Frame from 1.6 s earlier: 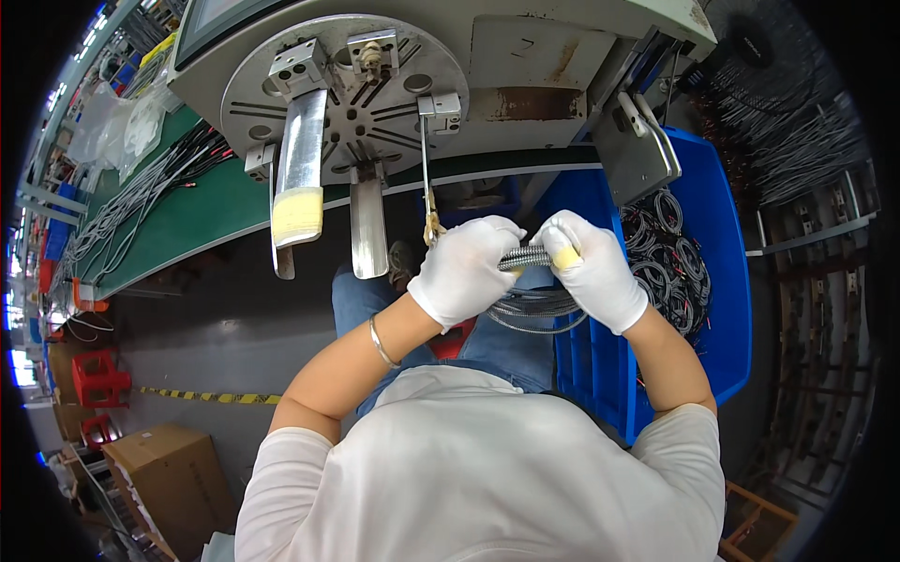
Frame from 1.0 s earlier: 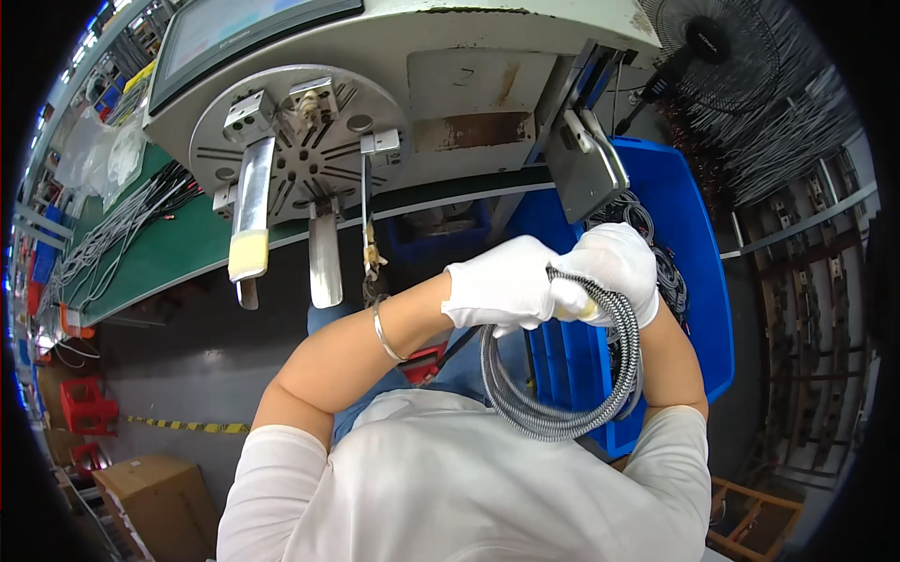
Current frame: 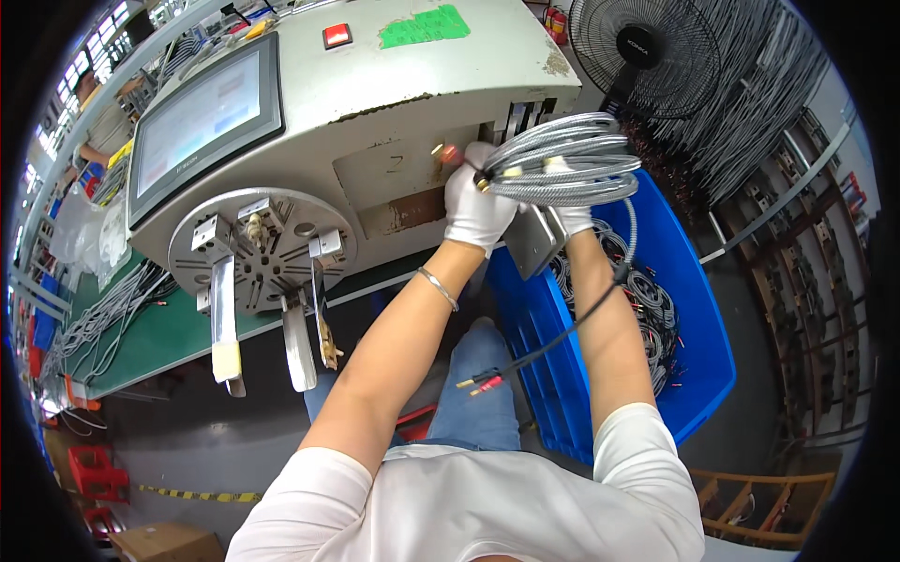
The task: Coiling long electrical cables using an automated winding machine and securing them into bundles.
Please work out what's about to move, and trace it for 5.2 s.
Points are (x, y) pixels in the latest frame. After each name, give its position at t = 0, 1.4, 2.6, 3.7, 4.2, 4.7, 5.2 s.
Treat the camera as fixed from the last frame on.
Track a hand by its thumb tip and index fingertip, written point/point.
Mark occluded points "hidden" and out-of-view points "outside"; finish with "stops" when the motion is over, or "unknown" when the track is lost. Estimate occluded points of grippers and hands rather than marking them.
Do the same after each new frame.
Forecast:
grey braided cable: (562, 162) (554, 387) (512, 352) (504, 366) (506, 364) (491, 342) (491, 367)
left hand: (526, 165)/(514, 168) (484, 327)/(494, 312) (505, 363)/(503, 315) (489, 386)/(490, 380) (481, 351)/(490, 326) (476, 381)/(478, 383) (490, 390)/(471, 391)
right hand: (545, 148)/(542, 147) (577, 310)/(589, 321) (520, 360)/(531, 337) (522, 370)/(539, 367) (516, 337)/(526, 335) (517, 336)/(520, 327) (498, 364)/(489, 352)

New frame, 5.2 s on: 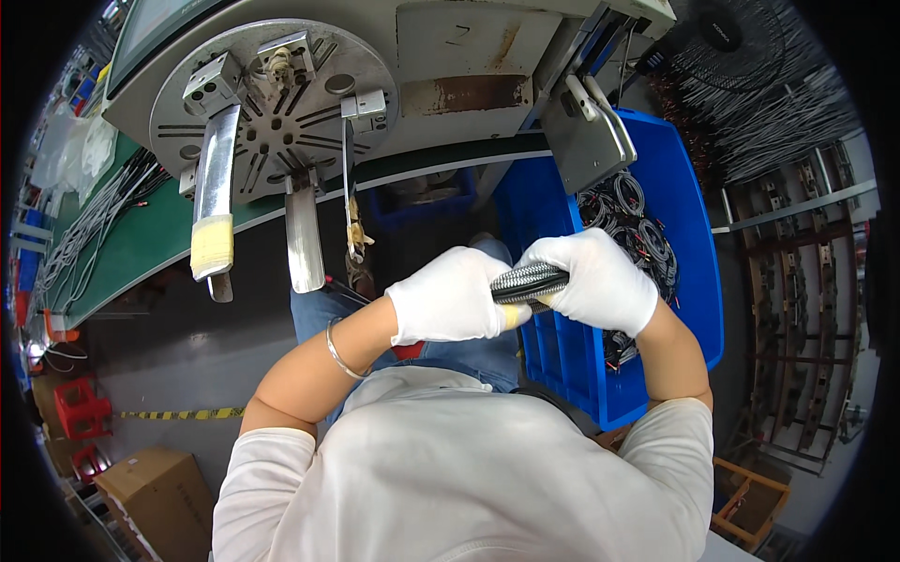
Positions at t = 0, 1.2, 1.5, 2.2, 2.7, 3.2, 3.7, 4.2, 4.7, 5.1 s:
grey braided cable: (527, 284) (667, 95) (645, 57) (609, 67) (616, 57) (638, 229) hidden hidden hidden hidden
grey braided cable: hidden hidden hidden hidden hidden hidden hidden (103, 244) (49, 276) (53, 354)
left hand: (524, 310)/(501, 308) (657, 131)/(644, 125) (619, 76)/(610, 81) (581, 67)/(563, 57) (588, 68)/(588, 71) (417, 327)/(410, 313) (155, 247)/(146, 237) (141, 189)/(142, 188) unknown
right hand: (535, 281)/(527, 266) (697, 98)/(686, 98) (653, 60)/(641, 79) (604, 58)/(603, 61) (630, 65)/(625, 66) (662, 236)/(658, 238) (615, 212)/(608, 221) (624, 214)/(616, 217) (623, 207)/(614, 206) (657, 206)/(650, 201)

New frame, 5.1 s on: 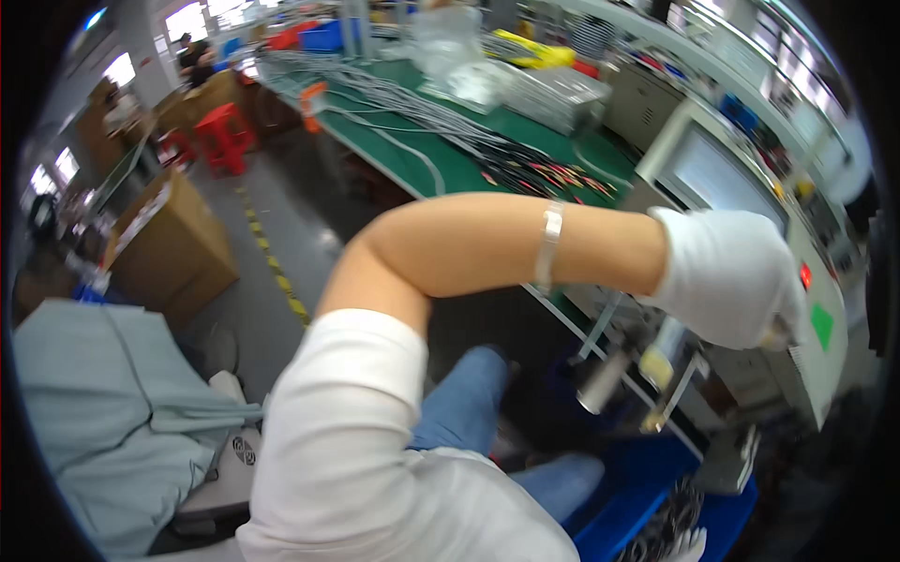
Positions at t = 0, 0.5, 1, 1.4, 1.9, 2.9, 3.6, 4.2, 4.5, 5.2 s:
grey braided cable: (429, 169) (670, 390) (560, 239) (507, 265) (484, 268) (568, 289) (634, 343) (632, 345) (630, 350) (628, 363)
left hand: (766, 344)/(777, 338) (663, 354)/(671, 359) (705, 304)/(721, 301) (653, 298)/(661, 287) (633, 299)/(642, 286) (488, 265)/(495, 264) (495, 278)/(507, 274) (515, 291)/(531, 286) (544, 304)/(566, 287) (592, 371)/(603, 296)
right hand: (704, 534)/(703, 528) (742, 521)/(742, 511) (729, 414)/(734, 404) (690, 356)/(696, 361) (702, 355)/(707, 357) (685, 451)/(681, 446) (687, 455)/(681, 449) (689, 456)/(684, 451) (697, 444)/(694, 437) (639, 396)/(703, 357)

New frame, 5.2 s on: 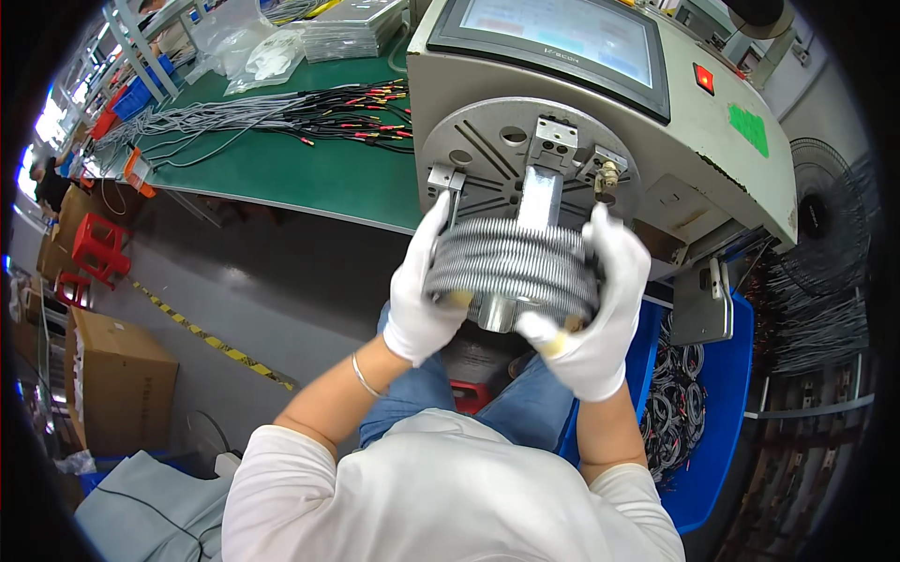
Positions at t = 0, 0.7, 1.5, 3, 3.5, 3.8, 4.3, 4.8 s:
grey braided cable: (512, 267) (570, 393) (607, 399) (731, 275) (730, 281) (705, 385) (656, 388) (642, 393)
left hand: (483, 288)/(444, 205) (547, 397)/(553, 378) (606, 414)/(590, 413) (720, 255)/(712, 244) (718, 258)/(710, 245) (678, 321)/(694, 300) (626, 399)/(662, 347) (615, 384)/(640, 353)
right hand: (540, 304)/(605, 222) (571, 421)/(587, 410) (635, 367)/(622, 389) (716, 261)/(722, 253) (715, 262)/(717, 259) (755, 316)/(753, 313) (676, 379)/(685, 353) (651, 407)/(651, 393)

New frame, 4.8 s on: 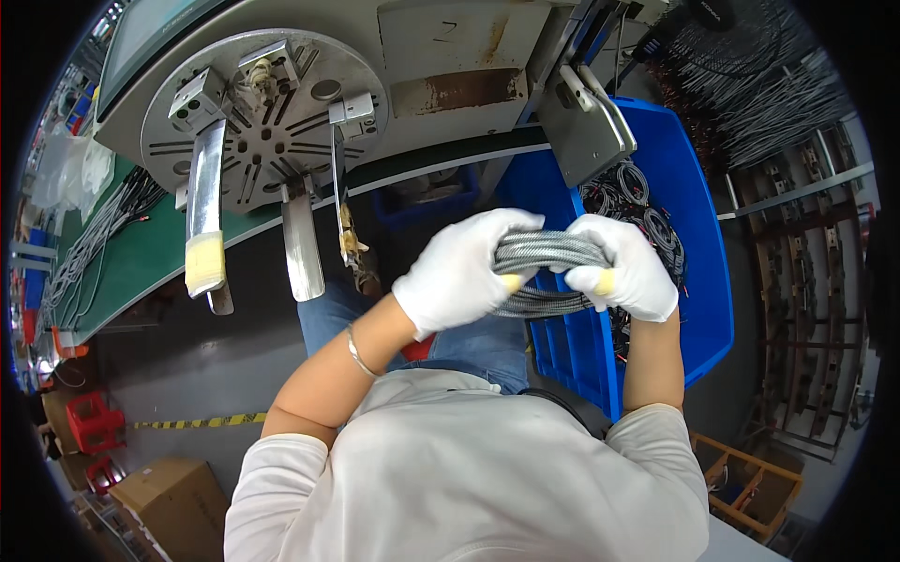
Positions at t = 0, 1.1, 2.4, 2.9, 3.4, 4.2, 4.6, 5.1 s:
grey braided cable: (551, 267) (523, 269) (638, 237) (687, 170) (630, 42) (591, 51) (602, 45) (660, 227)
left hand: (515, 270)/(526, 221) (514, 263)/(498, 276) (622, 256)/(618, 230) (661, 221)/(654, 200) (610, 59)/(604, 70) (559, 64)/(553, 58) (572, 51)/(567, 64) (436, 309)/(435, 291)
right hand: (568, 281)/(565, 262) (534, 256)/(546, 258) (618, 202)/(616, 171) (704, 139)/(700, 140) (641, 40)/(632, 57) (609, 43)/(607, 48) (626, 41)/(622, 60) (679, 226)/(680, 229)

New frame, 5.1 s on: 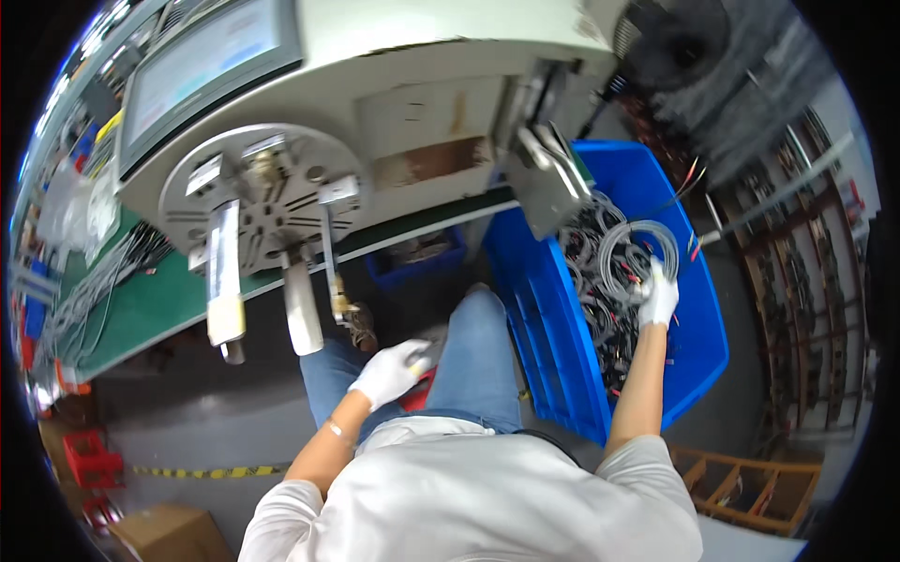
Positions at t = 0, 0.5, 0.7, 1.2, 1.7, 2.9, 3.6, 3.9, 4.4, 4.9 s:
grey braided cable: hidden hidden hidden (112, 318) (48, 328) (124, 322) (145, 324) (161, 321) (291, 311) (283, 275)
left hand: (428, 361)/(426, 345) (171, 325)/(164, 319) (135, 281)/(127, 276) (135, 261)/(135, 257) (45, 183)/(43, 170) (237, 192)/(235, 162) (201, 326)/(202, 317) (202, 322)/(205, 315) (223, 346)/(231, 359) (128, 298)/(134, 320)
right hand: (655, 257)/(657, 260) (608, 240)/(609, 252) (618, 271)/(622, 277) (628, 334)/(638, 333) (603, 265)/(599, 265) (401, 204)/(401, 192) (337, 172)/(345, 173) (358, 175)/(362, 173) (454, 213)/(446, 221) (424, 294)/(418, 304)

